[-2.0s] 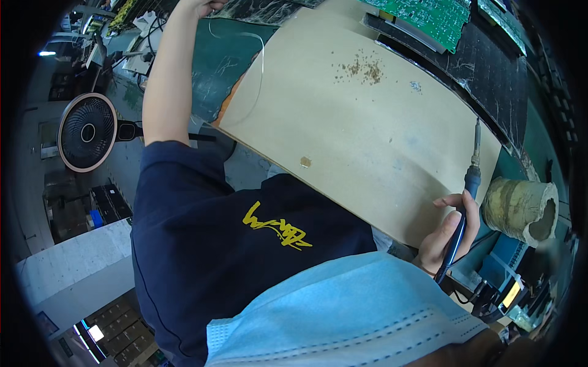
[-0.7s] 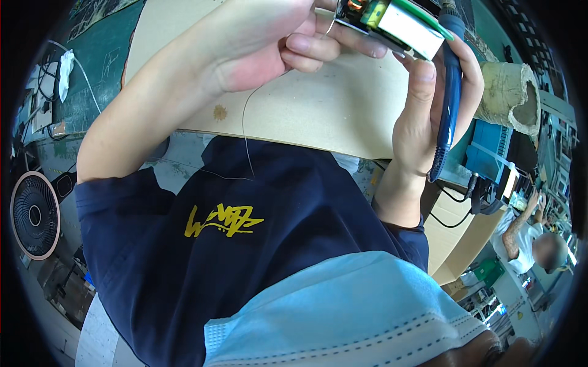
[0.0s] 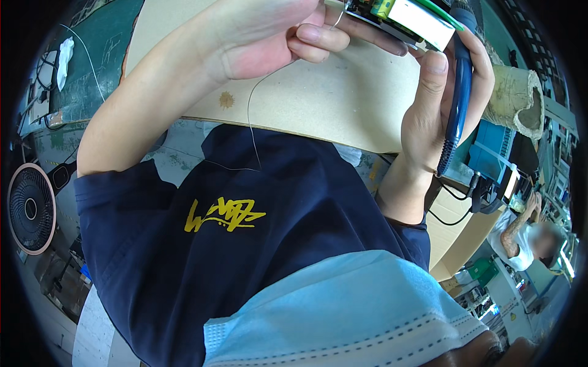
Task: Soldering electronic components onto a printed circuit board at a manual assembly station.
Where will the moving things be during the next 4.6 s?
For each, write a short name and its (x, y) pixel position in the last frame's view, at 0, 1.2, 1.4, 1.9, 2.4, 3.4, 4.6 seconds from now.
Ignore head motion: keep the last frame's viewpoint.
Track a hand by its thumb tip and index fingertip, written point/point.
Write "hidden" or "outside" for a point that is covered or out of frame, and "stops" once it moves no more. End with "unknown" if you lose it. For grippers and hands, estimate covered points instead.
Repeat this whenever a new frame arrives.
blue-handled soldering iron: (463, 37) (460, 58) (460, 40) (409, 13) (395, 8) (388, 4) (453, 77)
thin silver solder wire: (249, 103) (212, 41) (216, 39) (224, 19) (228, 19) (228, 21) (219, 59)
green circuit board: (404, 14) (358, 66) (358, 66) (358, 66) (358, 66) (358, 66) (350, 59)
left hand: outside/(393, 8) outside outside outside outside outside (332, 58)/(353, 31)
right hand: (438, 54)/(465, 35) (505, 100)/(473, 60) (508, 78)/(472, 36) (444, 30)/(429, 22) (424, 22)/(413, 15) (413, 17)/(404, 15) (486, 137)/(472, 89)

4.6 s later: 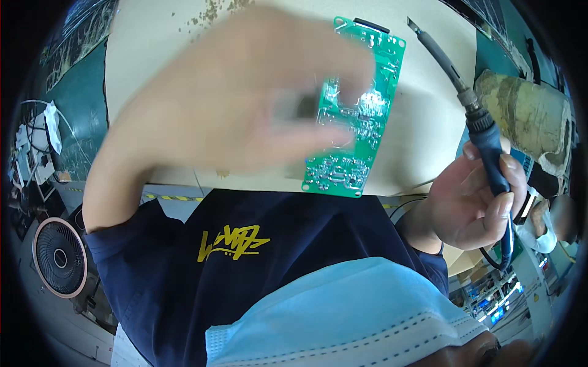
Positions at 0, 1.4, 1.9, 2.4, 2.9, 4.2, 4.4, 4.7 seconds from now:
blue-handled soldering iron: (483, 131) (424, 194) stops
thin silver solder wire: (196, 178) (235, 165) (239, 166) stops
green circuit board: (356, 108) (360, 120) stops
left hand: (332, 136)/(357, 92) (353, 92)/(360, 89) (360, 93)/(362, 93) (360, 96)/(365, 93) (363, 94)/(366, 94) (352, 92)/(356, 89) (361, 95)/(366, 92) (354, 91)/(359, 91)
right hand: (506, 215)/(504, 154) (431, 258)/(428, 219) unknown

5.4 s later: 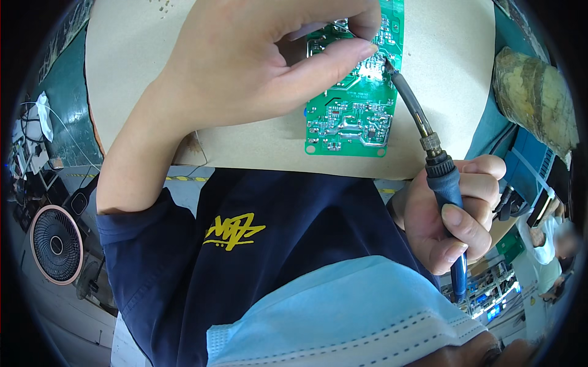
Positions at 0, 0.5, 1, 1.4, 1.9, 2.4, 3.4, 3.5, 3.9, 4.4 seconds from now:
blue-handled soldering iron: (443, 178) (443, 179) (454, 179) (439, 182) (435, 178) (429, 175) (508, 98) (520, 111) (527, 153) (524, 136)
thin silver solder wire: (198, 138) (197, 137) (199, 137) (192, 137) (193, 136) (187, 137) outside outside (112, 169) outside
green circuit board: (358, 79) (358, 79) (358, 79) (358, 79) (358, 79) (358, 79) (325, 48) (335, 44) hidden hidden
left hand: (355, 47)/(363, 37) (351, 42)/(356, 34) (352, 46)/(358, 38) (343, 41)/(348, 36) (341, 41)/(347, 33) (333, 43)/(334, 32) (339, 92)/(239, 38) (337, 87)/(242, 34) unknown
right hand: (447, 256)/(451, 214) (447, 265)/(448, 212) (460, 263)/(463, 217) (444, 270)/(444, 220) (439, 269)/(438, 215) (434, 270)/(434, 212) (480, 204)/(512, 103) (495, 218)/(526, 121) (492, 228)/(529, 172) (500, 216)/(528, 156)

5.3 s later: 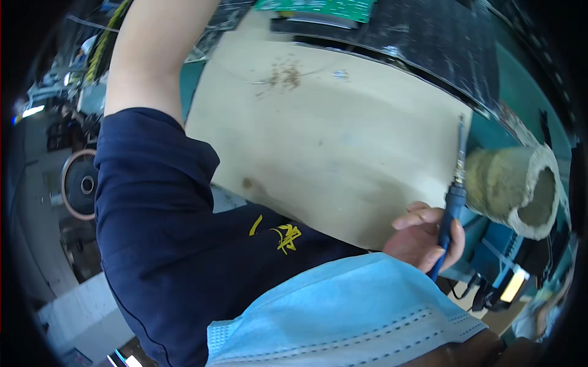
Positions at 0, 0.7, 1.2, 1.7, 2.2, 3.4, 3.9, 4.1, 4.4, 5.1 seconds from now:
blue-handled soldering iron: (455, 200) (459, 189) (457, 192) (452, 193) (446, 196) (504, 251) (461, 176) (442, 145) (417, 119) (399, 135)
thin silver solder wire: (299, 75) (187, 86) (172, 93) (182, 88) (160, 96) hidden (261, 184) (257, 169) (258, 142) (260, 135)
green circuit board: hidden hidden hidden hidden (78, 97) (354, 185) stops
left hand: outside (160, 28)/(150, 31) (149, 34)/(143, 37) (136, 22)/(146, 33) (56, 80)/(80, 52) (319, 197)/(318, 183) (350, 159)/(349, 126) (335, 109)/(333, 90) (328, 65)/(334, 66) (334, 74)/(328, 67)
right hand: (438, 262)/(461, 221) (445, 249)/(460, 211) (437, 263)/(451, 225) (439, 246)/(459, 209) (433, 250)/(451, 210) (477, 280)/(501, 262) (474, 244)/(480, 189) (479, 194)/(463, 144) (453, 156)/(440, 116) (422, 164)/(419, 131)

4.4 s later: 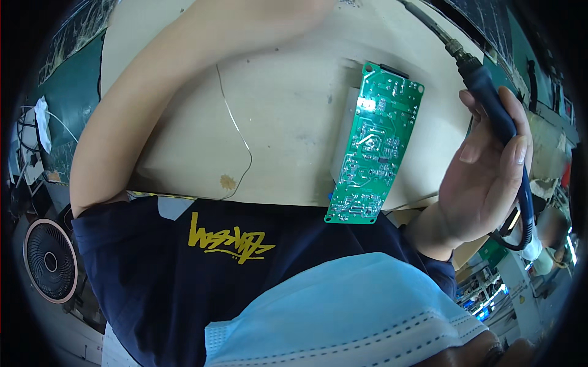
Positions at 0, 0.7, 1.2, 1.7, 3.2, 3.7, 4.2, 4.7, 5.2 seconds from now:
blue-handled soldering iron: (477, 80) (448, 90) (448, 93) (447, 93) (445, 90) (454, 95) (490, 146) (459, 200) (433, 201)
thin silver solder wire: (230, 112) (233, 101) (237, 109) (235, 109) (240, 109) (239, 109) (249, 233) (250, 209) (257, 180)
green circuit board: (377, 145) (377, 145) (377, 145) (377, 145) (377, 145) (377, 145) (385, 135) (368, 105) (362, 129)
left hand: outside outside (358, 2)/outside (355, 4)/outside (367, 9)/(360, 0) outside (340, 197)/(358, 181) (339, 186)/(358, 163) (362, 92)/(368, 85)
right hand: (527, 150)/(498, 82) (496, 147)/(474, 92) (493, 148)/(472, 96) (489, 155)/(468, 103) (485, 150)/(465, 98) (494, 159)/(473, 108) (520, 212)/(516, 148) (474, 263)/(471, 226) (448, 265)/(442, 228)

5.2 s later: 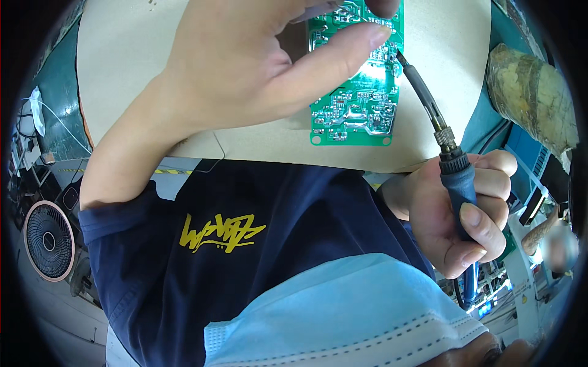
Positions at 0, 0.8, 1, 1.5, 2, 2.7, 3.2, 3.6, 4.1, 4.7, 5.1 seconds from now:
blue-handled soldering iron: (458, 176) (445, 174) (444, 174) (443, 175) (441, 174) (440, 175) (455, 185) (445, 185) (434, 181) (437, 181) (434, 176)
left hand: (356, 26)/(360, 13) (347, 40)/(356, 33) stops
right hand: (471, 264)/(469, 214) (460, 261)/(455, 212) (461, 259)/(456, 211) (459, 261)/(454, 212) (456, 258)/(453, 212) (448, 254)/(447, 214) (461, 264)/(459, 225) (450, 270)/(450, 228) (440, 259)/(436, 221) (442, 261)/(436, 219) (443, 257)/(439, 219)

